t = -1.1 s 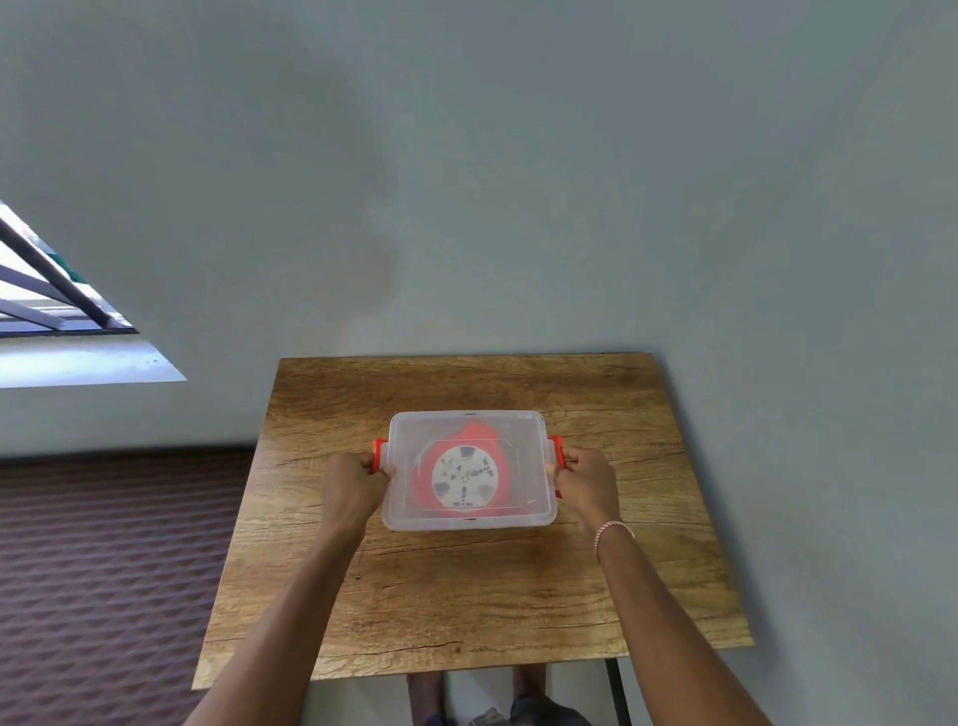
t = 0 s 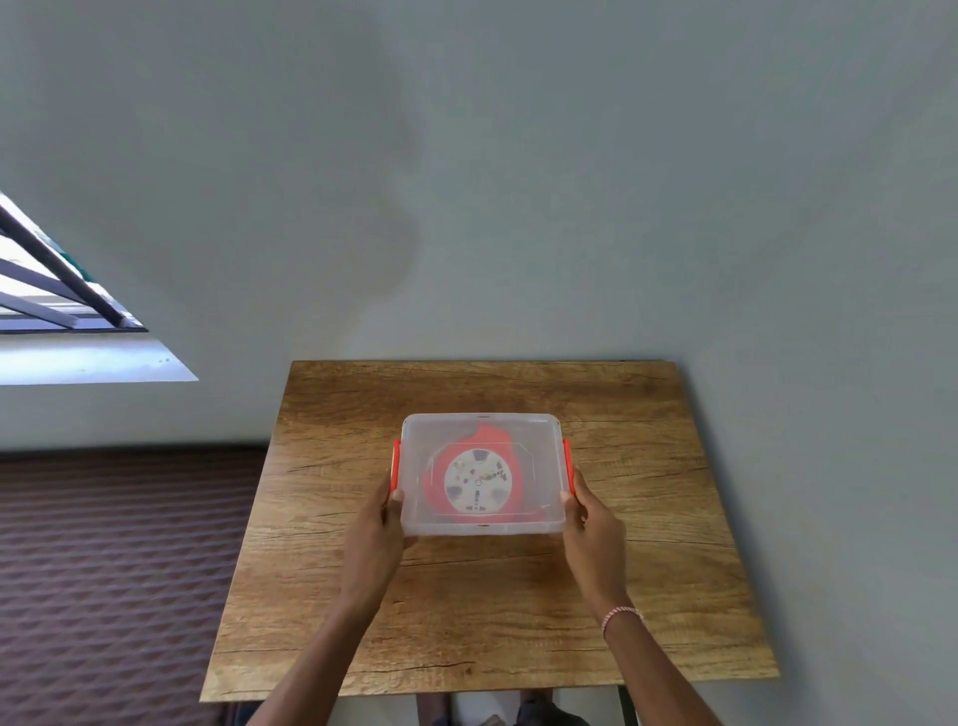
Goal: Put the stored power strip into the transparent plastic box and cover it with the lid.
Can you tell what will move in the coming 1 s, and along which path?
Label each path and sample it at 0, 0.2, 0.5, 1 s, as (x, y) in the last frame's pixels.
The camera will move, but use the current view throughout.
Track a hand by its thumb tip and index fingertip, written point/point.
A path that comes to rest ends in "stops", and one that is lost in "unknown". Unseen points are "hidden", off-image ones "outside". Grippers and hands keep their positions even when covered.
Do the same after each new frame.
transparent lidded plastic box with red latches: (482, 475) (480, 443) (478, 393) (478, 371)
left hand: (401, 491)/(403, 462) (405, 456)/(402, 426) (414, 425)/(401, 381) (416, 390)/(408, 366)
right hand: (568, 495)/(578, 469) (565, 460)/(572, 437) (555, 406)/(558, 389) (555, 380)/(556, 362)

